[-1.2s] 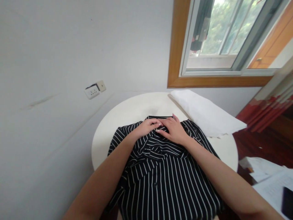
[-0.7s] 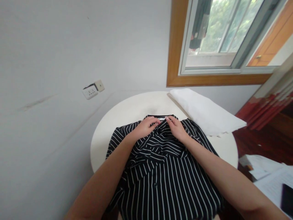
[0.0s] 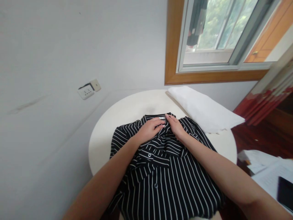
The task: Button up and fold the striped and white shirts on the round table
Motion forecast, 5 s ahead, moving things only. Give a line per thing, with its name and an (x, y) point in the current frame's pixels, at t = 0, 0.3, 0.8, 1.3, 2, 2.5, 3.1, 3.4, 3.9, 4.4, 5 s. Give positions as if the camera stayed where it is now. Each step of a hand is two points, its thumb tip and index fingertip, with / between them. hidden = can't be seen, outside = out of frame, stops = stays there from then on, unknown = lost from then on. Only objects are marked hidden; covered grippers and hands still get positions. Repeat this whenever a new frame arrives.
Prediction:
black striped shirt: (164, 166) (164, 166) (163, 163) (163, 166) (162, 167) (163, 166) (163, 166) (163, 167) (163, 168) (163, 159) (166, 160)
left hand: (164, 126)/(167, 125) (163, 124)/(163, 125) (143, 110)/(142, 113) (162, 128)/(164, 129) (156, 130)/(157, 129) (157, 128)/(154, 128) (153, 125)/(153, 126) (156, 128)/(155, 128) (148, 120)/(147, 125) (149, 107)/(144, 108) (160, 118)/(163, 118)
right hand: (166, 115)/(163, 119) (166, 116)/(163, 119) (180, 106)/(176, 111) (180, 106)/(177, 112) (175, 110)/(174, 118) (173, 112)/(172, 120) (167, 118)/(166, 112) (154, 132)/(153, 130) (158, 125)/(159, 127) (170, 102)/(172, 103) (174, 112)/(173, 114)

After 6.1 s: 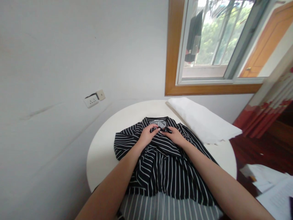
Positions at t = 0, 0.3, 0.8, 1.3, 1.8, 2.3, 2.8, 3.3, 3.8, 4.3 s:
left hand: (159, 130)/(159, 128) (159, 129)/(158, 130) (159, 132)/(159, 134) (160, 132)/(160, 135) (144, 120)/(145, 124) (148, 123)/(147, 122) (141, 121)/(141, 119) (142, 121)/(142, 119) (150, 126)/(153, 123) (163, 133)/(164, 132)
right hand: (162, 133)/(160, 133) (161, 133)/(160, 132) (163, 136)/(158, 131) (161, 135)/(161, 134) (172, 122)/(173, 123) (160, 139)/(157, 129) (166, 134)/(168, 137) (160, 139)/(154, 135) (167, 126)/(166, 131) (168, 127)/(168, 132)

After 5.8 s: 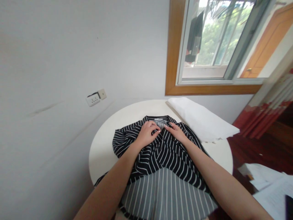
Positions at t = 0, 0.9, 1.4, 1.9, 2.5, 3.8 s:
left hand: (160, 131)/(160, 131) (170, 138)/(169, 138) (168, 134)/(168, 134) (137, 118)/(136, 115) (152, 127)/(151, 138) (142, 120)/(142, 119)
right hand: (166, 127)/(164, 126) (168, 125)/(168, 126) (171, 123)/(170, 125) unknown

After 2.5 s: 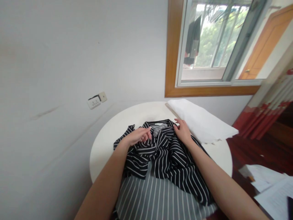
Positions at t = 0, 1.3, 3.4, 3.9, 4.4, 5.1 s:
black striped shirt: (163, 167) (161, 166) hidden (129, 115) (124, 118) (114, 122)
left hand: (151, 129)/(150, 139) (142, 121)/(142, 121) unknown
right hand: (174, 125)/(173, 120) (175, 122)/(173, 121) (166, 132)/(164, 132) (165, 132)/(162, 132) (166, 134)/(161, 133) (221, 122)/(229, 121)

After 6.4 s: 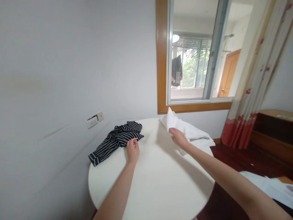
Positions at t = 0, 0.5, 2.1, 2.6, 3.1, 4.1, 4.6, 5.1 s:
white collared shirt: (184, 130) (160, 145) (161, 153) (159, 154) (151, 162) (152, 172) (155, 167) (170, 173)
folded white shirt: hidden (192, 134) (184, 131) (187, 131) stops
left hand: (136, 141)/(137, 139) (135, 142)/(135, 140) (138, 145)/(137, 141) (138, 145)/(137, 141) (118, 138)/(126, 136) (141, 152)/(134, 143) (138, 142)/(137, 137) (160, 165)/(167, 154)
right hand: (175, 136)/(170, 134) (173, 174)/(165, 169) (202, 121)/(201, 122) (163, 149)/(168, 145) (154, 163)/(147, 165) (162, 151)/(160, 153) (182, 131)/(176, 133) (176, 131)/(175, 128)

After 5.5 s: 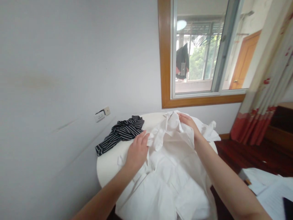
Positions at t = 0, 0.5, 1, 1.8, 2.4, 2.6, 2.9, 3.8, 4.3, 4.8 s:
white collared shirt: (167, 173) (153, 167) (150, 159) (153, 169) (155, 158) (154, 156) (154, 156) (155, 153) (159, 150) (158, 146)
left hand: (147, 146)/(150, 136) (128, 107)/(129, 113) (121, 94)/(124, 105) (150, 138)/(153, 136) (152, 135)/(155, 136) (151, 137)/(154, 135) (152, 136)/(154, 136) (153, 136)/(153, 138) (156, 139)/(160, 141) (153, 138)/(154, 139)
right hand: (176, 116)/(171, 116) (187, 102)/(182, 103) (193, 80)/(186, 74) (153, 143)/(152, 142) (155, 135)/(156, 136) (156, 134)/(156, 136) (156, 134)/(156, 135) (156, 138)/(154, 138) (160, 131)/(158, 132) (161, 126)/(159, 127)

